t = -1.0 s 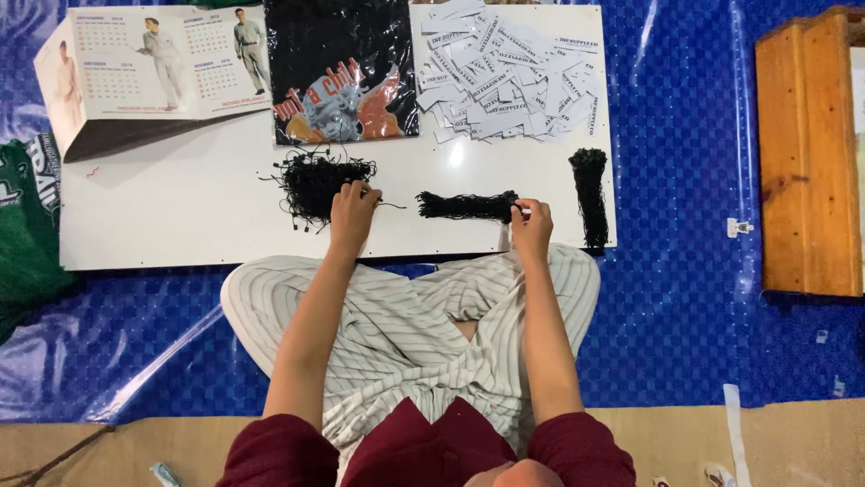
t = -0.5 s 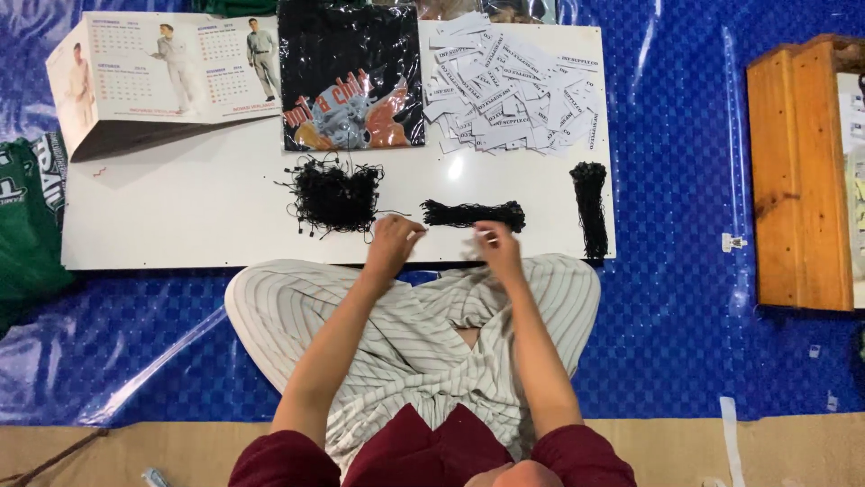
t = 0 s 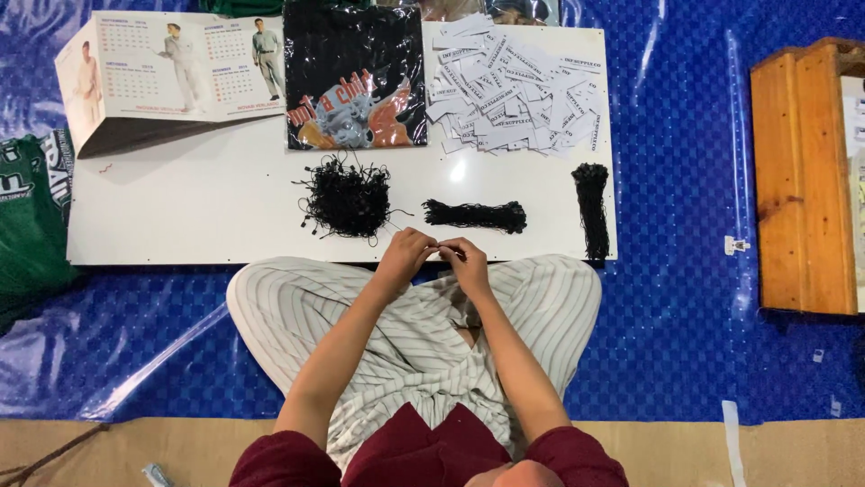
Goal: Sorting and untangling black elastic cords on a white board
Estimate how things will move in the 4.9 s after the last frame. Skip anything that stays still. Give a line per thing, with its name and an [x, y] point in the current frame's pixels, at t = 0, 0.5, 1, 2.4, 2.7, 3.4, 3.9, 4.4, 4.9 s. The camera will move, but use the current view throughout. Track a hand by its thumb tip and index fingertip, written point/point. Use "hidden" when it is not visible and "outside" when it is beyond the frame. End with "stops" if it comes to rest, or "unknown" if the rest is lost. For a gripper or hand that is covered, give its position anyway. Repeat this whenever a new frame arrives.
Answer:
tangled pile of black cords: [347, 198] [354, 198] [357, 198] [352, 202] [344, 207] [320, 208] stops
single black elastic cord: [416, 241] [424, 234] [428, 233] [411, 249] [429, 227] hidden hidden hidden hidden
single black elastic cord: [400, 211] [400, 211] [400, 211] [400, 211] [400, 211] [400, 211] [382, 227] [390, 222] [411, 237]
left hand: [438, 250]/[434, 247] [383, 215]/[382, 213] [371, 213]/[364, 208] [367, 218]/[360, 210] [321, 201]/[319, 194] [277, 201]/[273, 206] [361, 213]/[357, 201] [361, 228]/[370, 215] [425, 250]/[428, 251]
right hand: [441, 246]/[439, 243] [450, 241]/[446, 244] [458, 241]/[454, 247] [430, 258]/[427, 265] [473, 235]/[468, 241] [413, 237]/[412, 221] [378, 236]/[383, 237] [376, 240]/[378, 238] [436, 240]/[436, 239]

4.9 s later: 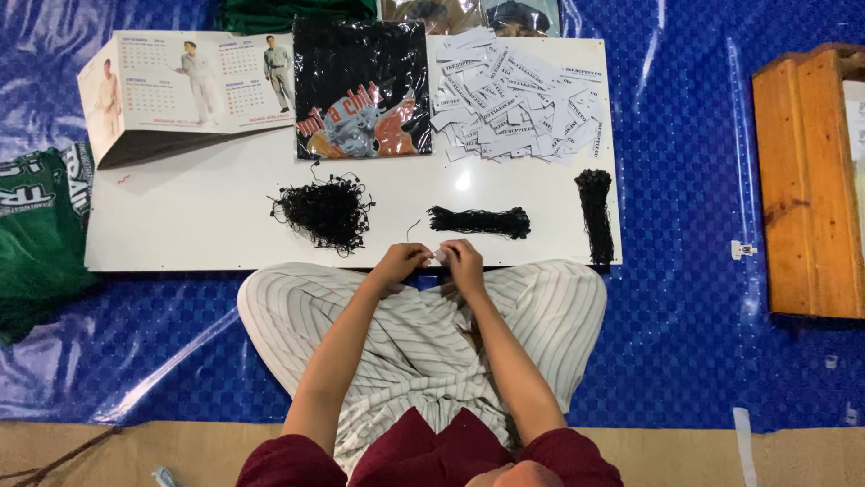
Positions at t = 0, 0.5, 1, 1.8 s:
single black elastic cord: [416, 241] [473, 231] [483, 211] hidden
left hand: [431, 255]/[433, 255] [429, 234]/[429, 233] [441, 215]/[438, 212] [354, 242]/[353, 231]
right hand: [441, 244]/[442, 244] [520, 220]/[518, 217] [528, 216]/[525, 214] [520, 218]/[521, 213]

